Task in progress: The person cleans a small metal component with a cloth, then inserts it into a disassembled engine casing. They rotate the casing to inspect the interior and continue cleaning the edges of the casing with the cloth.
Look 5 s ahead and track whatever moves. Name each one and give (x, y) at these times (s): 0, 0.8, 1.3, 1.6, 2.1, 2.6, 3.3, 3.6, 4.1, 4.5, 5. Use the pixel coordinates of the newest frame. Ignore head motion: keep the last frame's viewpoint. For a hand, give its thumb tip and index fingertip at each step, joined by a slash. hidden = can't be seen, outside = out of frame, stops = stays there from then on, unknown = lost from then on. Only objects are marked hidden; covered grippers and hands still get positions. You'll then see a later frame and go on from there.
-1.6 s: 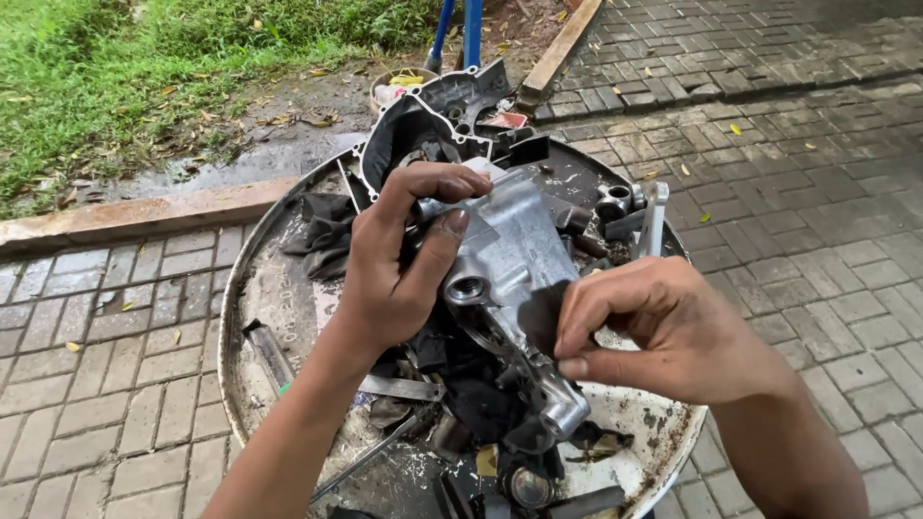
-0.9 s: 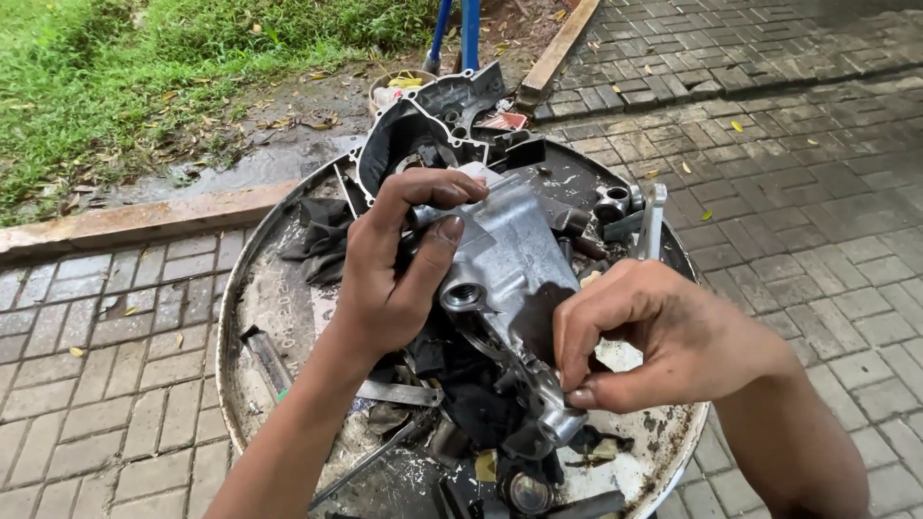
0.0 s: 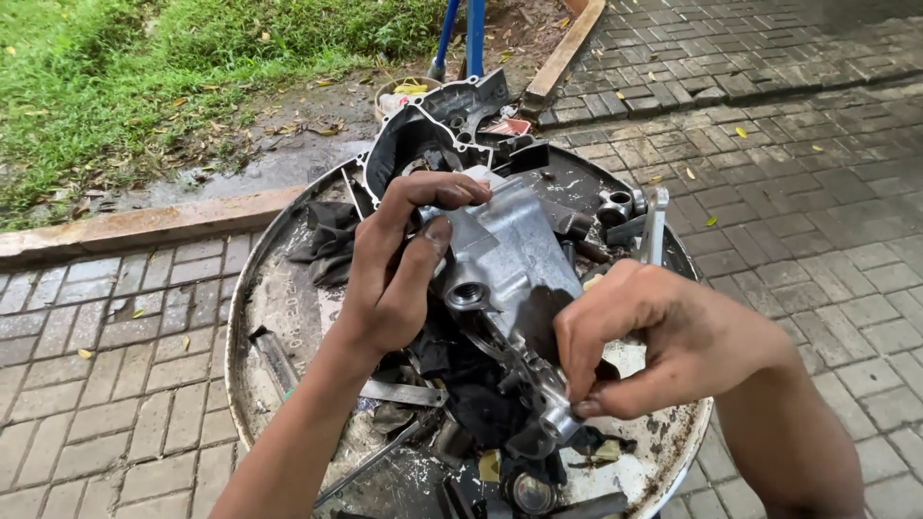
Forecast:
silver engine crankcase half: (505, 293) (504, 290) (515, 283) (518, 281) (509, 290) (489, 241) (486, 236) (488, 241) (472, 252) (460, 251) (446, 242)
small dark abrasive cloth: (544, 321) (543, 294) (560, 279) (578, 264) (562, 225) hidden hidden hidden hidden hidden hidden
left hand: (440, 222)/(466, 199) (449, 223)/(470, 193) (475, 240)/(495, 185) (474, 328)/(522, 169) (483, 317)/(474, 187) (493, 250)/(415, 158) (489, 224)/(403, 156) (485, 239)/(421, 161) (416, 208)/(418, 158) (417, 202)/(417, 157) (391, 175)/(396, 167)
right hand: (573, 417)/(578, 412) (538, 285)/(547, 270) (577, 238)/(581, 232) (582, 210)/(579, 200) (555, 216)/(560, 200) (576, 193)/(580, 185) (570, 208)/(578, 200) (561, 215)/(568, 207) (563, 204)/(569, 204) (594, 228)/(599, 232) (420, 347)/(394, 297)

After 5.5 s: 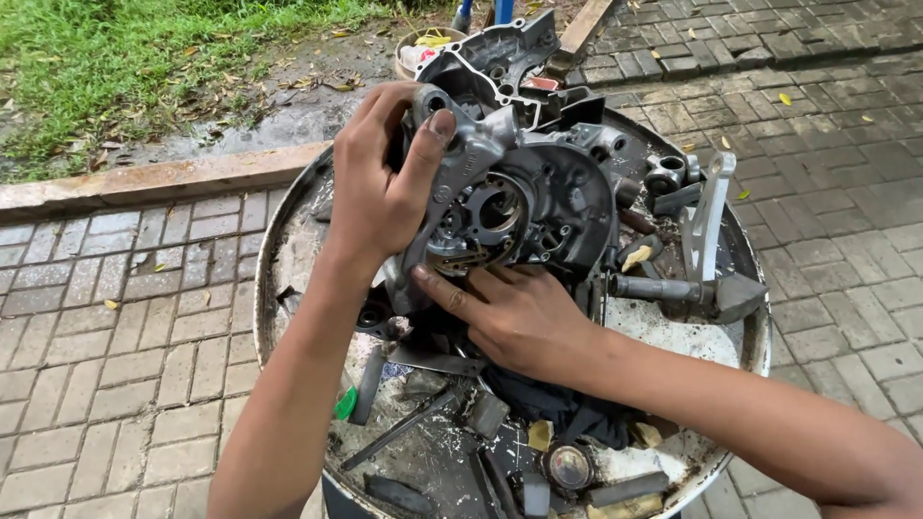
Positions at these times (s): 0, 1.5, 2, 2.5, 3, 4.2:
silver engine crankcase half: (495, 205) (511, 203) (513, 208) (518, 217) stops
left hand: (444, 124)/(444, 116) (425, 115)/(454, 111) (430, 118)/(459, 109) (432, 124)/(471, 117) (429, 124)/(462, 114) (455, 132)/(463, 132)
right hand: (468, 311)/(422, 272) (488, 291)/(470, 200) (483, 326)/(433, 258) (492, 337)/(435, 302) (493, 353)/(494, 353) (514, 326)/(511, 330)

